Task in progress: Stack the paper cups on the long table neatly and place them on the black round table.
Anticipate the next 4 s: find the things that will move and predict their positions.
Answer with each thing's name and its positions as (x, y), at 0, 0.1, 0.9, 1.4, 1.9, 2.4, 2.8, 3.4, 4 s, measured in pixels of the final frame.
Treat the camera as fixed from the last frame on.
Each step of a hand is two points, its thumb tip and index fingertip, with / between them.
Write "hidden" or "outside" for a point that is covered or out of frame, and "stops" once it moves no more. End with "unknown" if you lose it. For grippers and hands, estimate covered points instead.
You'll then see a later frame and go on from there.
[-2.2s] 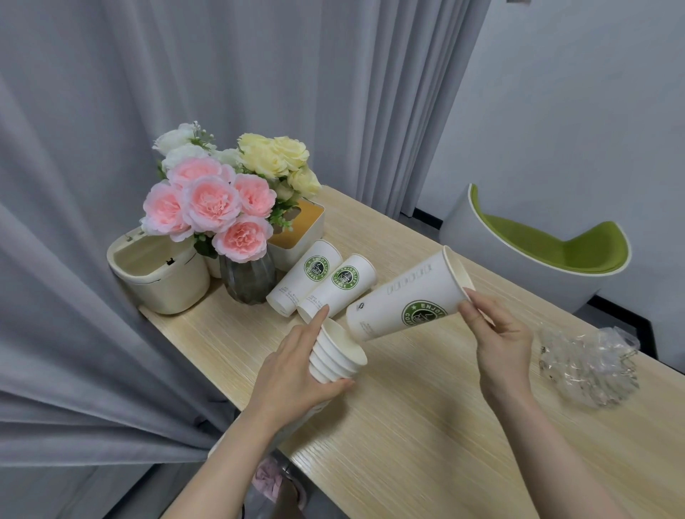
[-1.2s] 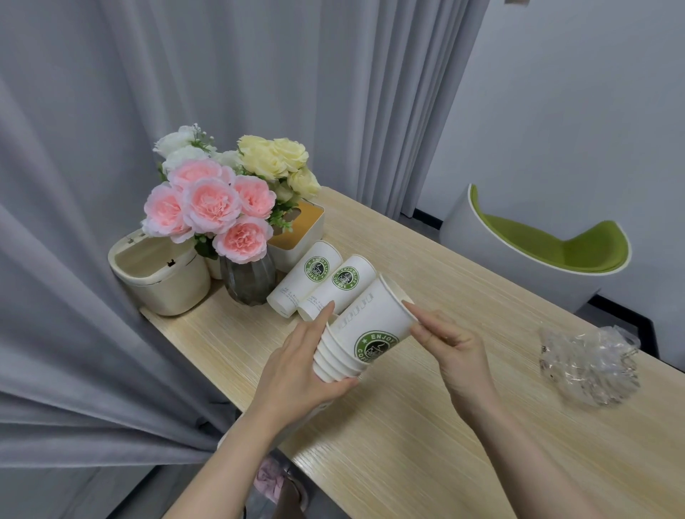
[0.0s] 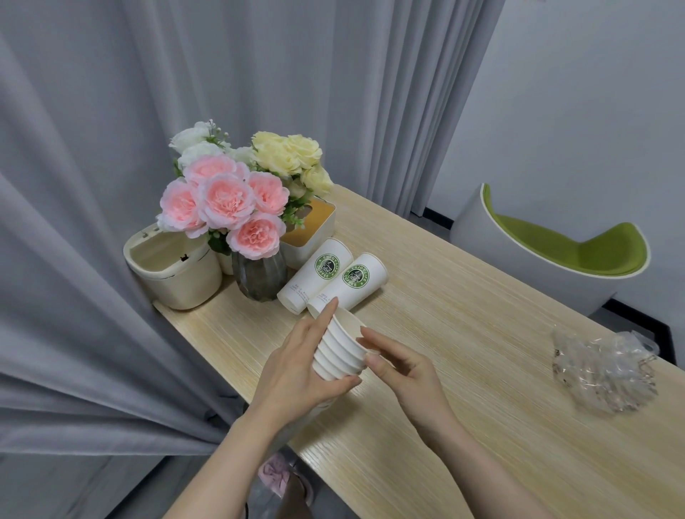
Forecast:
stack of white paper cups: (327, 367) (327, 365) (299, 329) (298, 316) (309, 327) (318, 350) (336, 361) (338, 366) (336, 356)
white paper cup with green logo: (351, 284) (351, 284) (351, 284) (355, 289) (371, 288) (396, 292) (417, 288) (397, 307) (361, 319)
left hand: (362, 380)/(335, 297) (361, 378)/(334, 297) (328, 343)/(300, 271) (324, 331)/(299, 262) (337, 343)/(311, 271) (348, 366)/(319, 289) (367, 376)/(339, 296) (370, 381)/(341, 299) (370, 372)/(340, 287)
right hand: (364, 358)/(360, 332) (362, 357)/(358, 333) (363, 284)/(367, 262) (375, 287)/(369, 268) (392, 285)/(384, 263) (430, 283)/(424, 255) (466, 276)/(459, 247) (434, 297)/(430, 266) (366, 335)/(356, 303)

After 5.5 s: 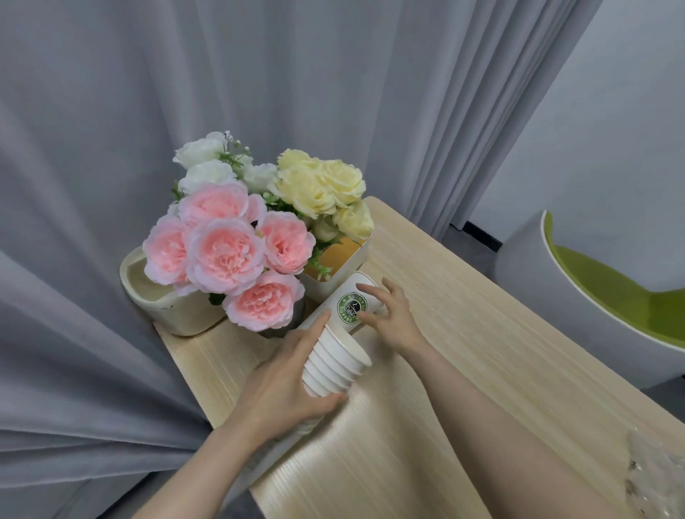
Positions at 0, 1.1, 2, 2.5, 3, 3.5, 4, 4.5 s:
stack of white paper cups: (319, 380) (398, 448) (566, 514) outside outside outside hidden hidden
white paper cup with green logo: (345, 308) (486, 358) (654, 411) hidden hidden hidden hidden hidden
left hand: (346, 398)/(328, 307) (431, 476)/(417, 358) outside/(619, 352) outside/(564, 370) outside/(588, 404) outside unknown
right hand: (356, 314)/(356, 286) (552, 369)/(554, 347) outside outside/(674, 430) outside outside unknown

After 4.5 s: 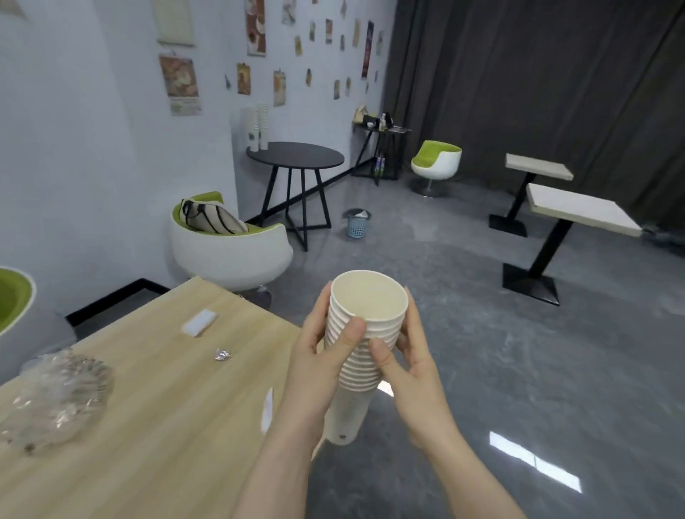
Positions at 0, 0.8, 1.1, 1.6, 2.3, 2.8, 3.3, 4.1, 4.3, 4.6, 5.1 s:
stack of white paper cups: (359, 361) (465, 234) (453, 200) (430, 168) (363, 136) (333, 128) (312, 110) (259, 70) (254, 72) (253, 79) (252, 95)
left hand: (371, 317)/(348, 279) (472, 209)/(459, 192) (459, 179)/(448, 168) (434, 150)/(424, 142) (364, 122)/(355, 116) (333, 115)/(323, 110) (312, 97)/(304, 92) (258, 54)/(249, 49) (252, 57)/(243, 52) (250, 64)/(242, 60) (252, 86)/(245, 83)
right hand: (373, 340)/(405, 284) (474, 222)/(489, 200) (460, 189)/(475, 171) (435, 159)/(441, 146) (366, 130)/(369, 119) (335, 121)/(337, 112) (313, 101)/(311, 95) (260, 57)/(261, 50) (255, 60)/(257, 54) (253, 68)/(253, 61) (252, 92)/(254, 84)

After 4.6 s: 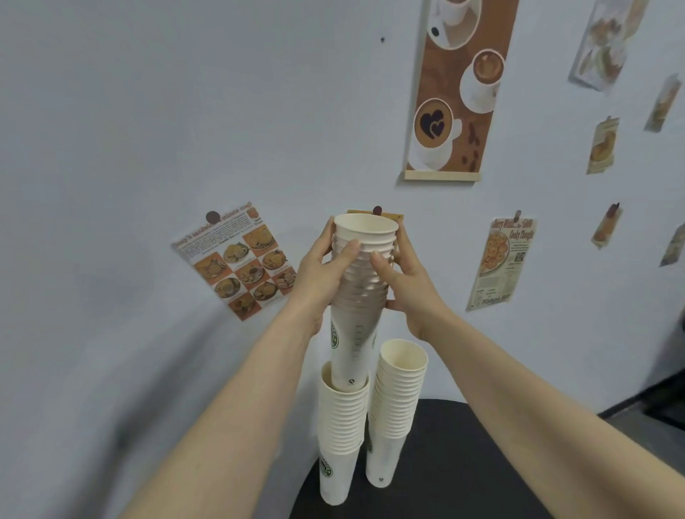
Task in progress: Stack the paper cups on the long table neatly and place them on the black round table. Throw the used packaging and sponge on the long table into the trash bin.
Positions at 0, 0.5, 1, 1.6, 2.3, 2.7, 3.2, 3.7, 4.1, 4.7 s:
stack of white paper cups: (359, 297) (347, 352) (353, 361) stops
left hand: (357, 236)/(333, 213) (349, 327)/(331, 298) (341, 342)/(315, 315) outside unknown
right hand: (370, 250)/(388, 214) (352, 339)/(374, 302) (359, 358)/(388, 323) outside unknown

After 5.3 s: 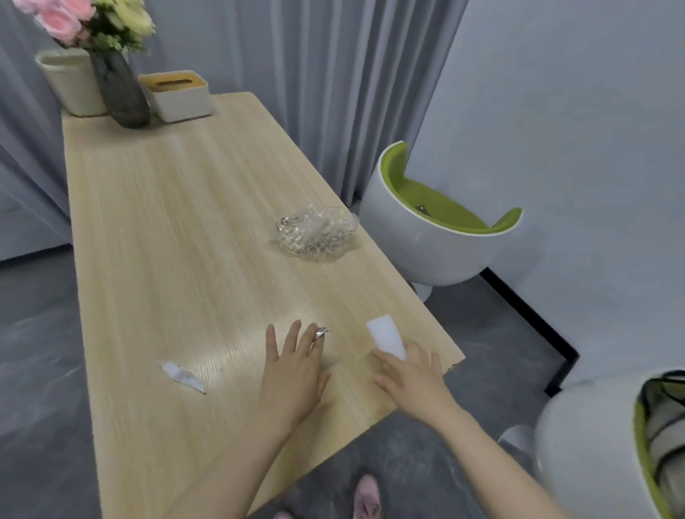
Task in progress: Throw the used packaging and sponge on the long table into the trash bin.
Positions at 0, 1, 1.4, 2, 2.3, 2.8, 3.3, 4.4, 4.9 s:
white rectangular sponge: (386, 338) hidden hidden hidden hidden hidden hidden outside outside
small silver foil wrapper: (320, 333) outside hidden hidden hidden hidden hidden hidden hidden
left hand: (326, 373)/(317, 334) outside unknown

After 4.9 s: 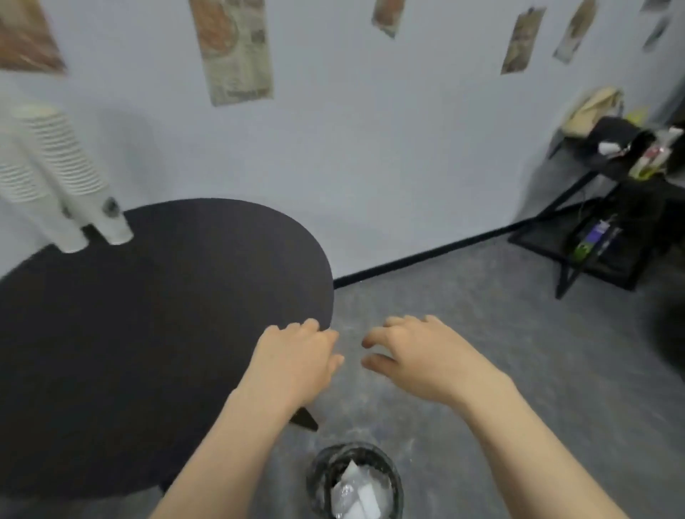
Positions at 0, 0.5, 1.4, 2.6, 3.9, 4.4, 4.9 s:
left hand: (344, 344)/(338, 322) outside unknown
right hand: (356, 351)/(353, 335) outside unknown

